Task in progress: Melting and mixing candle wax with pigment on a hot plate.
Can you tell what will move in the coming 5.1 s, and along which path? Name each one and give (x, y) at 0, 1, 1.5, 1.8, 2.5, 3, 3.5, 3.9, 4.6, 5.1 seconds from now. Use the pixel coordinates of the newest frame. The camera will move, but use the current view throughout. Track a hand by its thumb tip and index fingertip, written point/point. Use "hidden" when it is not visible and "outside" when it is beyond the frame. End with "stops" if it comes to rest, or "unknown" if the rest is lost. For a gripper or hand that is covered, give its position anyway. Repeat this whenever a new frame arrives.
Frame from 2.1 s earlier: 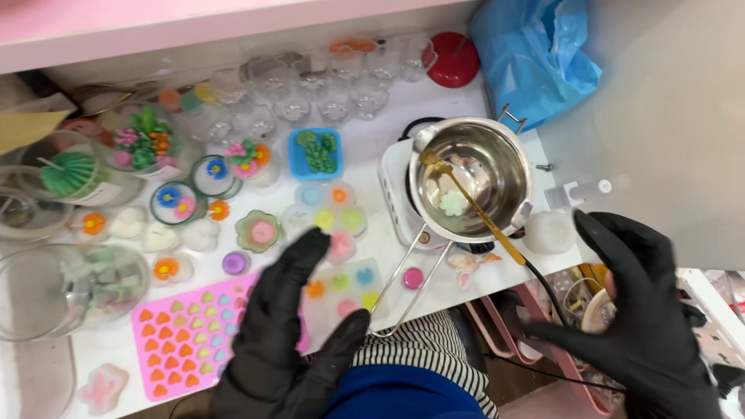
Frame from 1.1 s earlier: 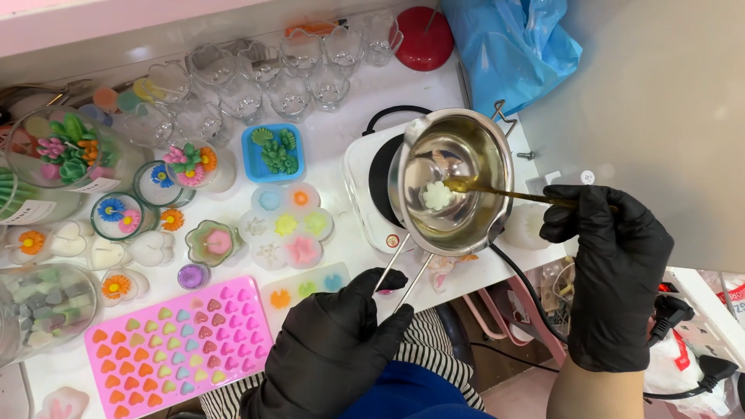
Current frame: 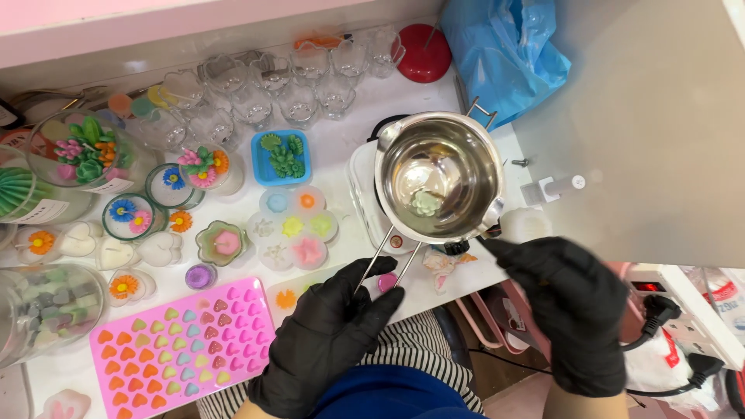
steel melting pot with wire handle: (440, 179) (459, 203) stops
gold stirring spoon: (475, 236) (399, 286) (399, 286) (399, 286) (399, 286) (399, 286) (399, 286) (477, 255) (524, 289) (506, 281)
right hand: (527, 275)/(519, 246) (499, 288)/(506, 268) (474, 300)/(474, 282) (512, 319)/(513, 302) (454, 328)/(460, 305) (431, 308)/(438, 299) (510, 297)/(521, 302) (467, 285)/(486, 256) (526, 263)/(530, 253) (517, 265)/(523, 255)

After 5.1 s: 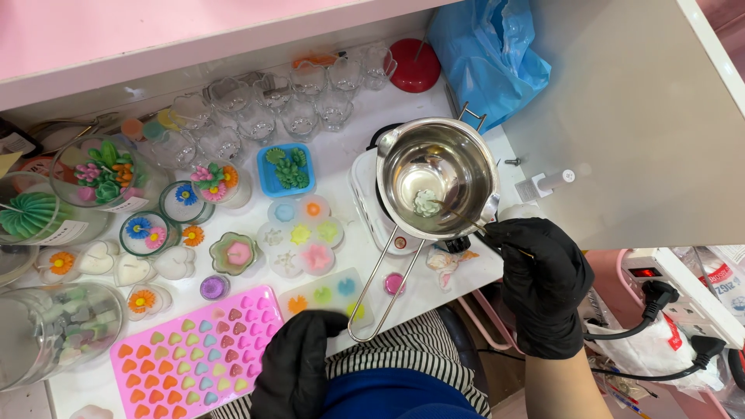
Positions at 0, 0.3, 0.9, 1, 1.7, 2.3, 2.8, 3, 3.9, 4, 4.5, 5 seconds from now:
steel melting pot with wire handle: (438, 179) (445, 181) (462, 185) (462, 185) (465, 187) (446, 173) (442, 171) (439, 178) stops
gold stirring spoon: (480, 232) (485, 233) (511, 236) (509, 237) (528, 216) (439, 213) (426, 211) stops
metal tweezers: hidden hidden hidden hidden hidden hidden (499, 199) (499, 199) (568, 316) (536, 372) (458, 382) (465, 352)
left hand: (323, 331)/(338, 315) (415, 307)/(416, 274) (421, 305)/(419, 284) (420, 305)/(419, 283) (421, 306)/(421, 280) (406, 292)/(411, 275) (382, 279)/(404, 270) (355, 290)/(389, 278) unknown
right hand: (502, 239)/(507, 228) (508, 243)/(509, 230) (537, 247)/(536, 237) (534, 249)/(532, 238) (566, 228)/(563, 226) (464, 261)/(455, 232) (519, 197)/(529, 172) (503, 186)/(512, 164) (586, 310)/(623, 264) (547, 384)/(578, 329) (485, 394)/(487, 333) (440, 346)/(427, 316)

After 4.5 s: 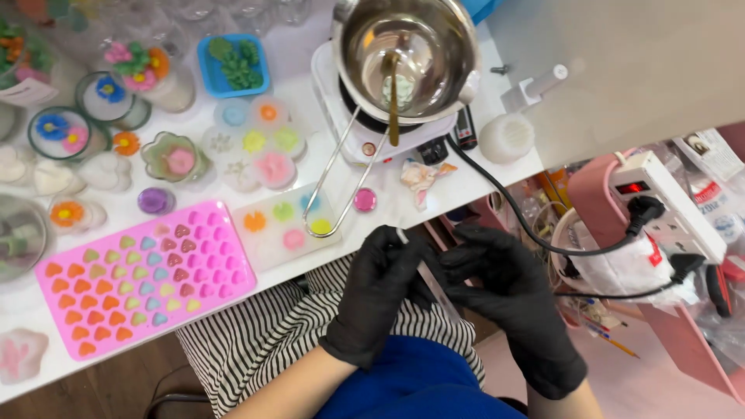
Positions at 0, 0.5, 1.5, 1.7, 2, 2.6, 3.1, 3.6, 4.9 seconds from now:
metal tweezers: (431, 279) (439, 251) (435, 223) (424, 220) (427, 226) (429, 226) (425, 226) (415, 224) (411, 218)
small pink pigment jar: (365, 200) (365, 200) (377, 204) (381, 207) (398, 208) (400, 206) (395, 206) stops
pink-stained clear jar lid: (365, 199) (365, 199) (376, 204) (381, 206) (397, 207) (399, 206) (395, 205) stops
left hand: (422, 255)/(425, 250) (391, 239)/(406, 233) (373, 207)/(367, 184) (378, 213)/(374, 188) (397, 215)/(389, 191) (404, 218)/(397, 194) (400, 213)/(391, 193) (391, 208)/(387, 190) (392, 207)/(383, 197)
right hand: (458, 296)/(462, 240) (414, 256)/(400, 226) (416, 217)/(410, 203) (395, 225)/(404, 202) (407, 225)/(414, 208) (407, 219)/(421, 209) (408, 221)/(418, 209) (434, 206)/(415, 199) (420, 206)/(409, 196)

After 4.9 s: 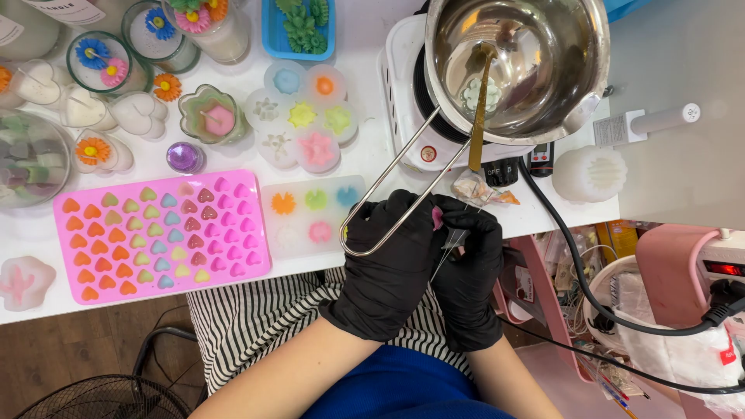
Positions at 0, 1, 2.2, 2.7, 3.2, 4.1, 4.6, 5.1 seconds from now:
metal tweezers: (454, 242) (444, 237) (482, 263) (506, 257) (498, 237) (509, 238) (476, 224) (472, 223)
small pink pigment jar: (436, 219) (429, 209) (427, 211) stops
pink-stained clear jar lid: (436, 218) (429, 208) (427, 210) (420, 208) (409, 211) (400, 216) (391, 214) (392, 218)
left hand: (435, 225)/(428, 212) (421, 216)/(417, 201) (425, 226)/(422, 199) (425, 226)/(426, 183) (420, 233)/(411, 186) (398, 232)/(404, 198) (395, 237)/(394, 196) (400, 242)/(399, 203)
right hand: (465, 229)/(455, 213) (442, 217)/(447, 203) (457, 241)/(464, 213) (476, 238)/(480, 224) (465, 234)/(474, 213) (476, 236)/(487, 219) (451, 223)/(462, 210) (448, 222)/(458, 211)

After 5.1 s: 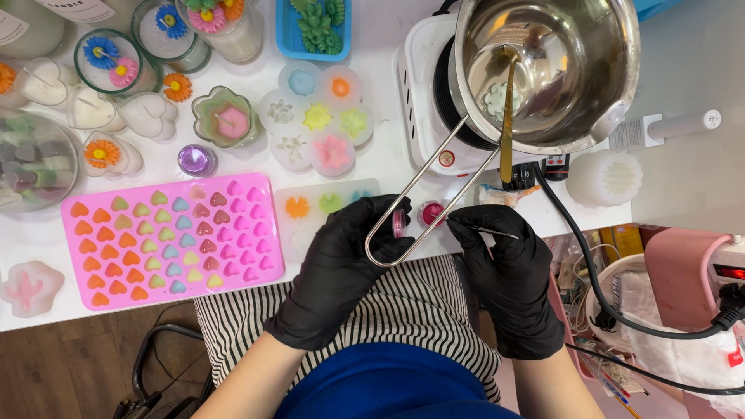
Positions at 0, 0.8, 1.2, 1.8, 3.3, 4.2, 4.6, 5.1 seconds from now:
metal tweezers: (480, 228) (480, 225) (488, 225) (521, 244) (565, 100) (578, 70) (568, 65) (599, 62)
pink-stained clear jar lid: (399, 222) (414, 230) (408, 228) (434, 233) (443, 264) (422, 261) (420, 254) (408, 240)
left hand: (408, 248)/(407, 207) (425, 251)/(417, 213) (420, 249)/(413, 211) (438, 256)/(440, 212) (442, 281)/(450, 244) (430, 277)/(431, 240) (427, 273)/(429, 233) (417, 258)/(416, 217)
right hand: (455, 227)/(466, 216) (456, 224)/(468, 214) (463, 225)/(469, 214) (487, 244)/(496, 230) (570, 103)/(550, 84) (570, 78)/(570, 58) (564, 71)/(562, 45) (588, 73)/(585, 48)

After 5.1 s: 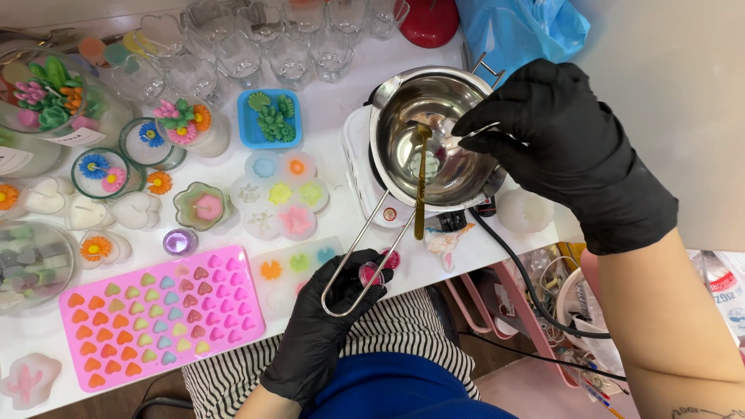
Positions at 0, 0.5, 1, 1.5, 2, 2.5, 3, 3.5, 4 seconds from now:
metal tweezers: (477, 132) (472, 129) (479, 121) (473, 127) (478, 138) (479, 130) (490, 139) (491, 143) (495, 149)
pink-stained clear jar lid: (371, 275) (368, 271) (370, 264) (378, 254) (395, 256) stops
left hand: (379, 288)/(376, 255) (373, 284)/(371, 253) (373, 280)/(370, 247) (387, 272)/(377, 237) (393, 267)/(399, 241) (394, 271)/(399, 243) (391, 273)/(396, 242) (393, 280)/(392, 236) (316, 239)/(346, 224)
right hand: (473, 138)/(465, 124) (465, 132)/(461, 120) (466, 133)/(457, 125) (465, 142)/(458, 130) (473, 147)/(457, 134) (475, 138)/(479, 122) (472, 142)/(475, 127) (476, 148)/(466, 134) (475, 157)/(467, 142)

